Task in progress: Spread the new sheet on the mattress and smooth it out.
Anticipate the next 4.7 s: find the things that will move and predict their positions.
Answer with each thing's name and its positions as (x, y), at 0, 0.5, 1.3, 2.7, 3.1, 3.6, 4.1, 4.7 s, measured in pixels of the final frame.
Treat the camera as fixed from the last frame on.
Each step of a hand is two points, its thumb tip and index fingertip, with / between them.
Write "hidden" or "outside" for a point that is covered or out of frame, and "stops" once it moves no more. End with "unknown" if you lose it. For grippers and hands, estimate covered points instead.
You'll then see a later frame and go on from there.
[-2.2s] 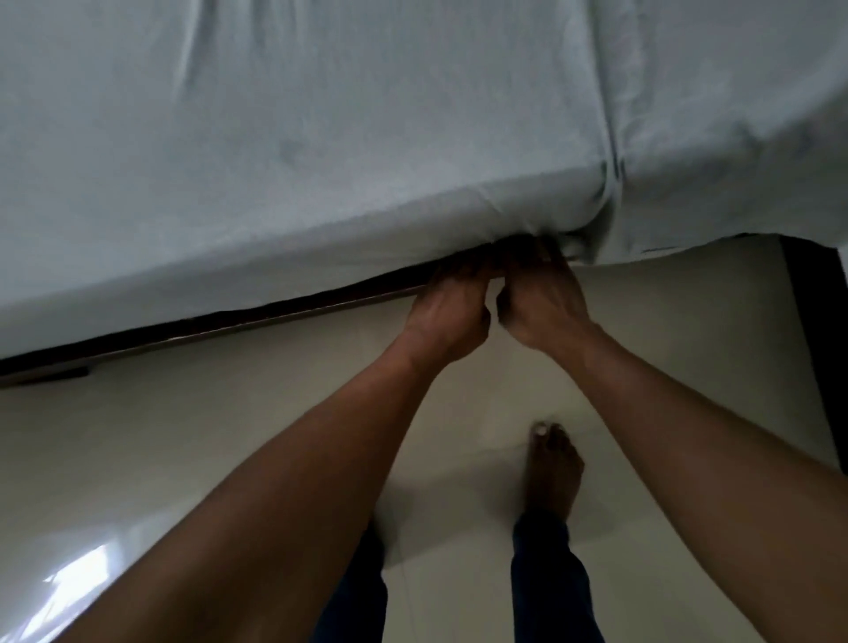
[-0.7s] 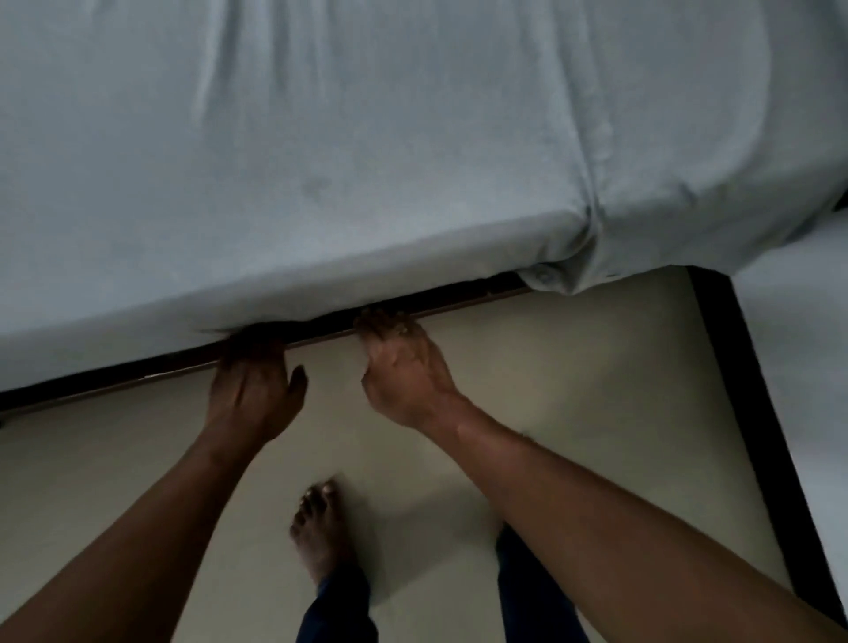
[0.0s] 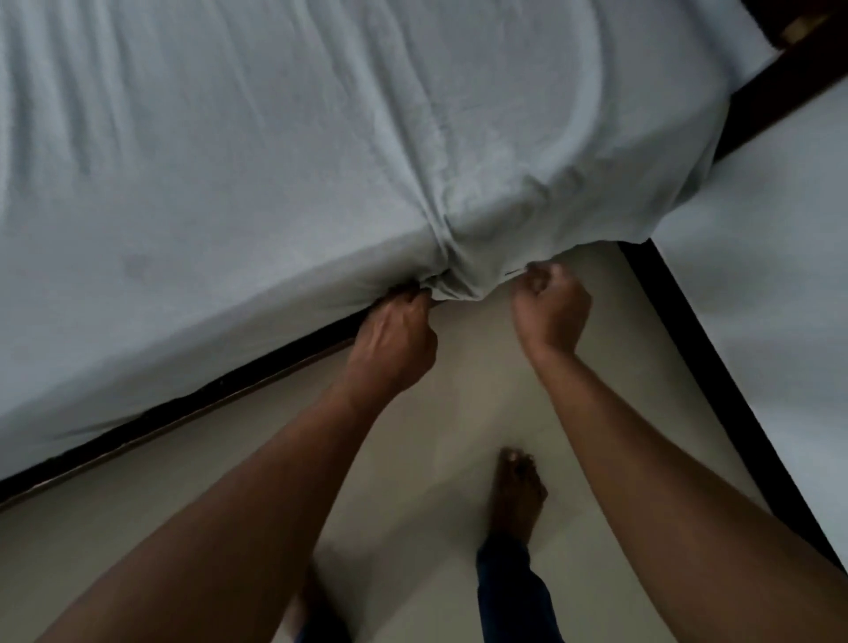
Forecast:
light grey bed sheet: (318, 159) (383, 141) (394, 137) (458, 105) (470, 94) (457, 106) (463, 116) (467, 116)
left hand: (417, 332)/(424, 303) (437, 331)/(437, 285) (482, 323)/(454, 263) (555, 269)/(547, 237) (565, 271)/(537, 256) (567, 267)/(563, 226) (580, 267)/(580, 220) (596, 245)/(590, 211)
right hand: (523, 275)/(530, 267) (560, 211)/(560, 225) (525, 304)/(510, 270) (582, 264)/(565, 226) (703, 151)/(693, 154) (685, 157)/(669, 167) (695, 167)/(682, 177) (594, 254)/(588, 207)

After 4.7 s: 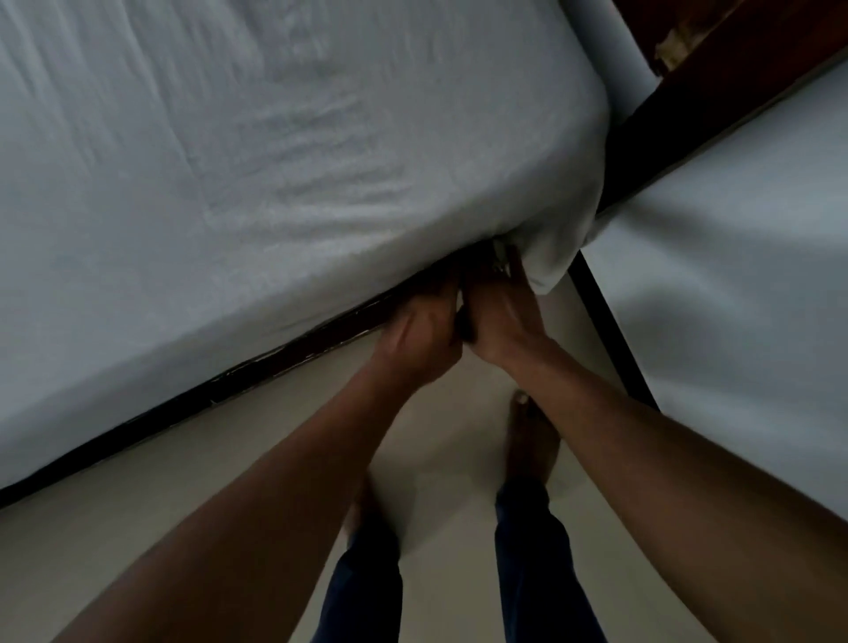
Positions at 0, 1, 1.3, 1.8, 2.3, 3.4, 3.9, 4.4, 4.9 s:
light grey bed sheet: (265, 172) (335, 144) (345, 151) (324, 152) (324, 149) (357, 161) (349, 162) (339, 167) (345, 169)
left hand: (448, 320)/(454, 269) (493, 324)/(505, 269) (515, 283)/(531, 235) (488, 298)/(509, 240) (482, 293)/(509, 248) (524, 292)/(520, 259) (500, 290)/(505, 266) (521, 296)/(514, 251) (521, 301)/(524, 258)
right hand: (462, 320)/(459, 259) (508, 257)/(510, 212) (578, 337)/(572, 280) (597, 169)/(560, 156) (577, 205)/(556, 186) (593, 177)/(564, 168) (528, 263)/(526, 259) (567, 260)/(560, 241) (547, 268)/(545, 221)

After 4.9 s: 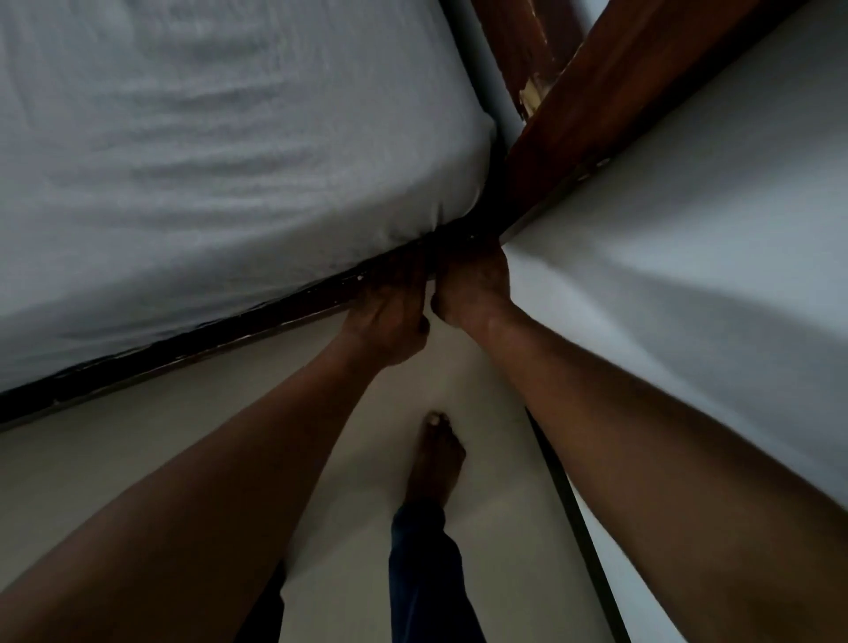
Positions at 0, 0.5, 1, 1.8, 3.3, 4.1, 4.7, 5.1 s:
light grey bed sheet: (225, 159) (240, 167) (239, 175) (163, 207) (100, 226) outside outside outside
left hand: (406, 317)/(416, 274) (378, 354)/(386, 303) (390, 344)/(400, 281) (242, 418)/(231, 354) (50, 432)/(20, 385) outside outside outside
right hand: (438, 286)/(441, 240) (427, 285)/(416, 246) (432, 295)/(416, 253) (294, 379)/(273, 302) (122, 437)/(119, 361) outside outside outside

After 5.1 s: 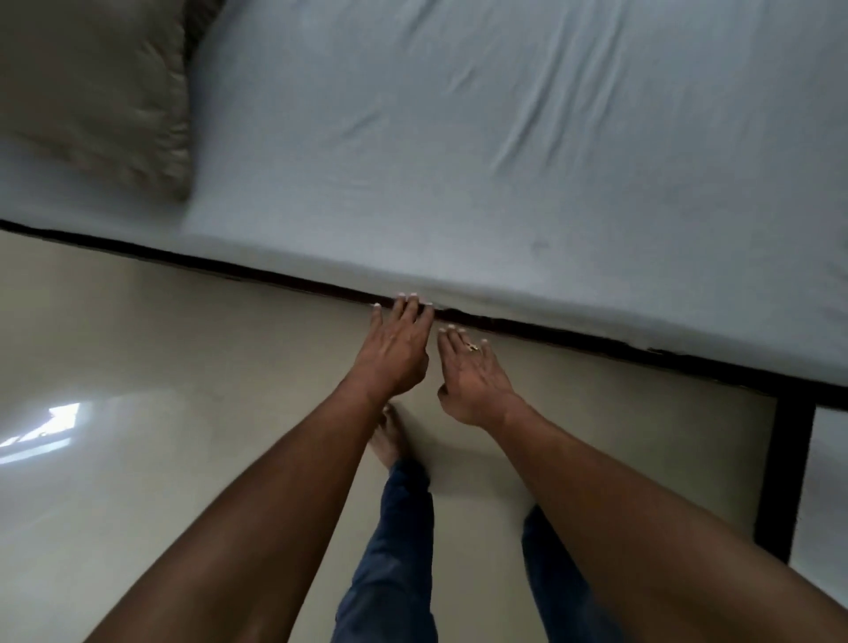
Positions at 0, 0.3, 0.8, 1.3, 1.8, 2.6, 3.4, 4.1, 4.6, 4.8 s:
light grey bed sheet: (504, 152) (504, 152) (504, 152) (504, 152) outside (445, 18) (479, 36) (425, 62) (429, 77) (424, 75)
left hand: (419, 343)/(429, 296) (316, 274)/(322, 212) (270, 170)/(286, 116) (275, 60)/(290, 14) outside (367, 54)/(366, 4) (367, 33)/outside (293, 78)/(273, 32) (273, 168)/(284, 118) (276, 183)/(298, 142)
right hand: (443, 385)/(443, 325) (378, 299)/(379, 234) (374, 193)/(380, 133) (330, 65)/(334, 11) outside (390, 2)/outside (408, 28)/outside (314, 98)/(332, 55) (330, 143)/(366, 109) (371, 179)/(403, 152)

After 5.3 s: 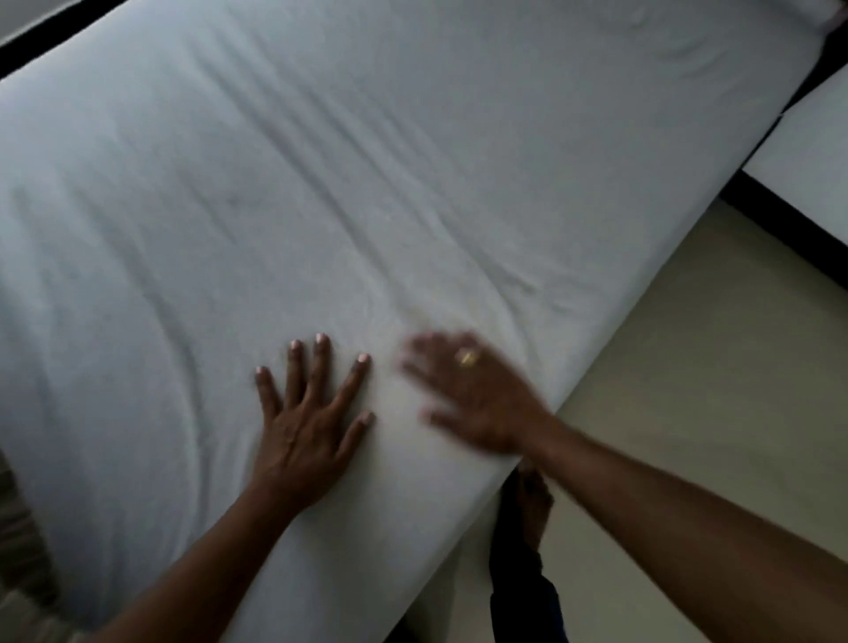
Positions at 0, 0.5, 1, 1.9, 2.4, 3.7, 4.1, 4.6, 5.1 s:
light grey bed sheet: (344, 245) (420, 190) (459, 145) (493, 51) (495, 51) (459, 50) (452, 43) (442, 44) (450, 37)
left hand: (365, 414)/(357, 359) (455, 252)/(446, 210) (479, 197)/(460, 157) (519, 54)/(506, 14) (546, 13)/outside outside outside outside outside
right hand: (428, 405)/(411, 353) (515, 289)/(497, 246) (539, 214)/(515, 178) (555, 90)/(534, 48) (580, 9)/outside outside outside outside outside

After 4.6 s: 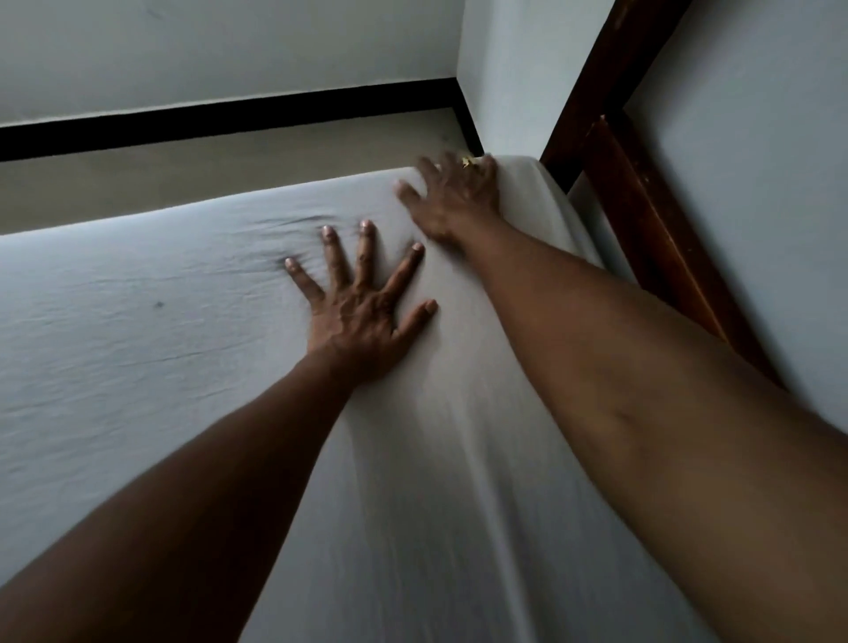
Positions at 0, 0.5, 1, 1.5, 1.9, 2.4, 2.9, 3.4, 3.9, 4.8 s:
light grey bed sheet: (344, 424) (364, 427) (368, 490) (419, 549) (493, 622) outside outside outside outside outside
left hand: (434, 297)/(416, 239) (437, 300)/(420, 243) (573, 591)/(568, 471) outside outside/(758, 588) outside outside outside outside outside
right hand: (407, 187)/(424, 164) (494, 247)/(540, 201) (576, 513)/(612, 450) (741, 633)/(767, 598) outside outside outside outside outside outside

